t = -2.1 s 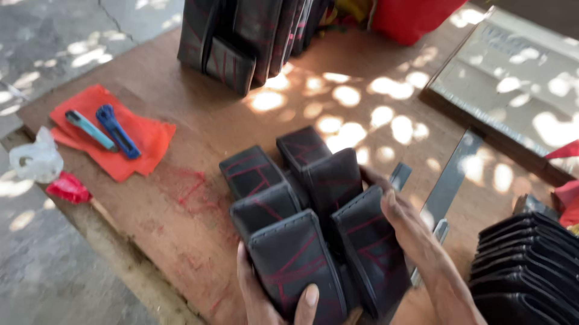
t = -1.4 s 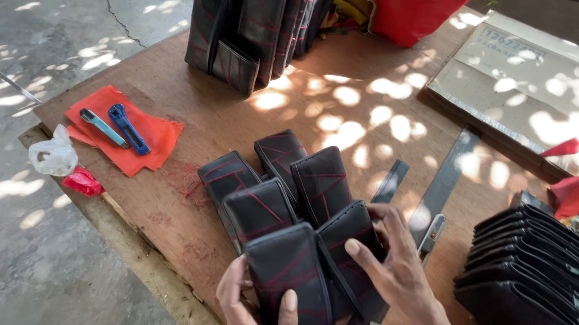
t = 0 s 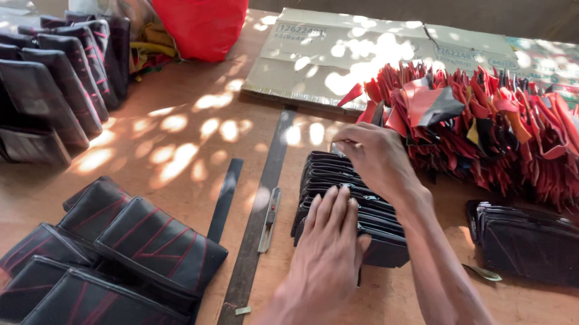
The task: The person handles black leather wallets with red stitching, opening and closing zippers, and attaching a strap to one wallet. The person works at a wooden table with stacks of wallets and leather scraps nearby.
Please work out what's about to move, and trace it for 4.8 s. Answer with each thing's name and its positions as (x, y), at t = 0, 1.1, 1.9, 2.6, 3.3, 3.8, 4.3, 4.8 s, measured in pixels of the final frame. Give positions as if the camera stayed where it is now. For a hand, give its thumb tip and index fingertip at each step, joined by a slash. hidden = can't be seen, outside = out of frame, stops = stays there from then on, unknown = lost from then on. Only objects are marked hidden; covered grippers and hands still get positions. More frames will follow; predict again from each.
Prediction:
black zip wallet with red stitching and orange lining: (331, 160) (456, 174) (381, 305) (276, 309) outside outside outside outside
left hand: (358, 241)/(341, 204) (360, 206)/(339, 171) (373, 287)/(357, 255) (262, 304)/(244, 267) outside outside outside (370, 307)/(363, 316)
right hand: (339, 146)/(338, 139) (524, 171)/(535, 166) (419, 309)/(414, 286) outside outside outside (365, 319)/outside (390, 311)/(366, 324)

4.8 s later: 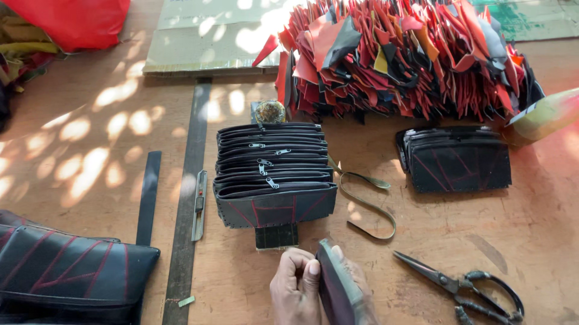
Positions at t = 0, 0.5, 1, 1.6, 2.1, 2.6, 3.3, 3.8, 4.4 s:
black zip wallet with red stitching and orange lining: (340, 289) (347, 296) (320, 297) (324, 297) outside outside outside (309, 323) (311, 318)
left hand: (313, 256)/(311, 266) (314, 312)/(339, 309) (294, 299)/(335, 278) (300, 267)/(329, 271) outside/(327, 319) outside (314, 306)/(312, 302) (304, 296)/(299, 305) (305, 290)/(311, 288)
right hand: (337, 253)/(319, 272) (345, 245)/(323, 265) (332, 245)/(309, 274) (342, 274)/(314, 261) outside/(343, 318) outside (331, 296)/(335, 300) (321, 292)/(327, 295) (326, 301)/(327, 287)

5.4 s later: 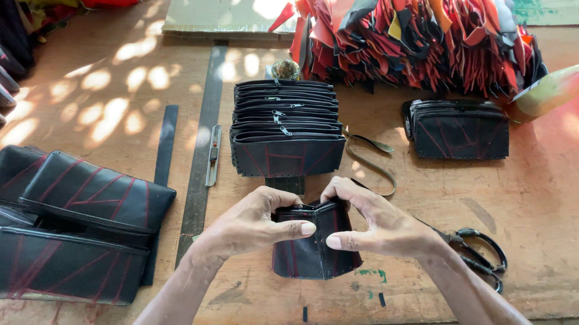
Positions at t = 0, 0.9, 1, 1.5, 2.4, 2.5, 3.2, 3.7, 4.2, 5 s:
black zip wallet with red stitching and orange lining: (316, 241) (307, 207) (305, 202) (303, 242) (310, 239) (310, 238) (308, 244) (316, 242) (306, 237) (304, 231)
left hand: (315, 232)/(303, 232) (279, 203)/(289, 207) (276, 208)/(291, 210) (303, 263)/(298, 211) (310, 225)/(313, 219) (312, 221)/(314, 216) (304, 226)/(305, 226) (317, 236)/(317, 222) (307, 227)/(307, 216) (300, 232)/(304, 215)
right hand: (329, 241)/(327, 211) (346, 219)/(343, 200) (334, 239)/(329, 210) (321, 250)/(328, 233) (328, 233)/(319, 224) (326, 230)/(318, 222) (318, 230)/(316, 230) (325, 214)/(330, 225) (318, 214)/(318, 221) (316, 206)/(315, 212)

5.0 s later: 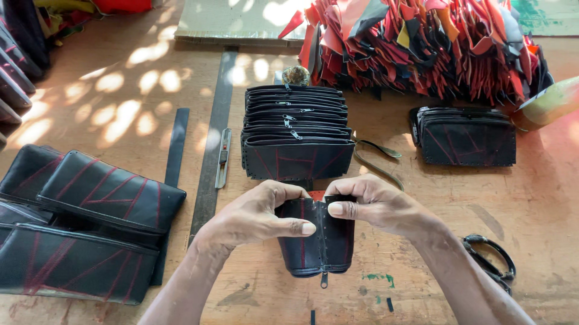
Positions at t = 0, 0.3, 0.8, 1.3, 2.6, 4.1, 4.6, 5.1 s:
black zip wallet with red stitching and orange lining: (317, 235) (314, 234) (315, 233) (308, 230) (328, 265) (334, 250) (323, 220) (321, 223)
left hand: (314, 234)/(316, 219) (311, 235)/(314, 219) (316, 223)/(318, 209) (312, 198)/(315, 204) (325, 250)/(325, 240) (334, 240)/(331, 235) (313, 235)/(320, 220) (322, 234)/(323, 228)
right hand: (328, 210)/(326, 216) (324, 210)/(323, 215) (327, 208)/(326, 196) (357, 196)/(351, 196) (365, 257)/(351, 250) (346, 246)/(350, 231) (332, 248)/(337, 213) (337, 237)/(339, 230)

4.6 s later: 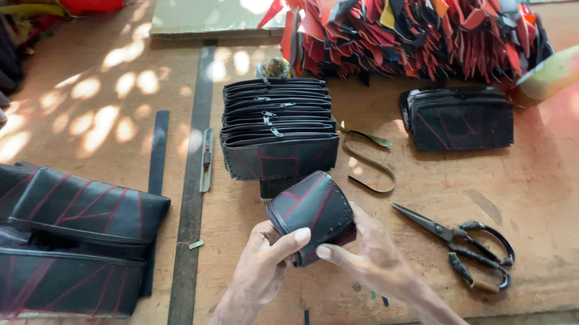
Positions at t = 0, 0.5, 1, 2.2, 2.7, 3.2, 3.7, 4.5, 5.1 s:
black zip wallet with red stitching and orange lining: (312, 218) (311, 220) (314, 243) (324, 240) (312, 246) (321, 272) (323, 267) (320, 268) (317, 266)
left hand: (303, 234)/(310, 218) (312, 233)/(314, 226) (318, 238)/(322, 222) (318, 229)/(317, 226) (275, 233)/(283, 204) (293, 224)/(314, 214) (314, 229)/(315, 213) stops
right hand: (322, 247)/(328, 209) (328, 234)/(331, 226) (329, 243)/(338, 225) (329, 229)/(336, 223) (353, 284)/(346, 250) (337, 241)/(333, 229) (325, 237)/(327, 220) (323, 232)/(325, 220) (320, 234)/(325, 222)

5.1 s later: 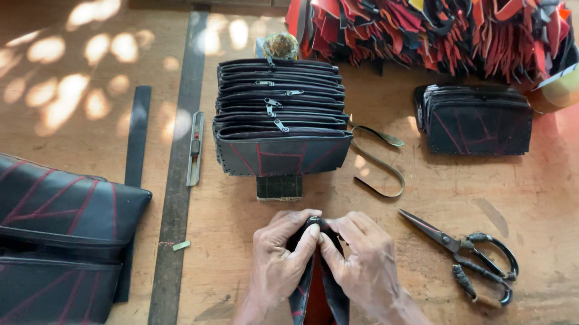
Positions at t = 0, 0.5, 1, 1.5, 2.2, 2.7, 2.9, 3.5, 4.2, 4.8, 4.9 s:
left hand: (315, 230)/(315, 214) (312, 233)/(316, 211) (312, 234)/(314, 210) (301, 232)/(308, 209) (309, 229)/(314, 209) (310, 227)/(315, 206) (305, 241)/(314, 209) (309, 240)/(313, 208) (308, 235)/(313, 211) stops
right hand: (322, 238)/(329, 225) (322, 244)/(321, 218) (322, 230)/(322, 220) (319, 232)/(318, 220) (322, 225)/(321, 219) (324, 229)/(320, 216) (328, 241)/(321, 219) (325, 244)/(325, 224) (322, 240)/(323, 221) stops

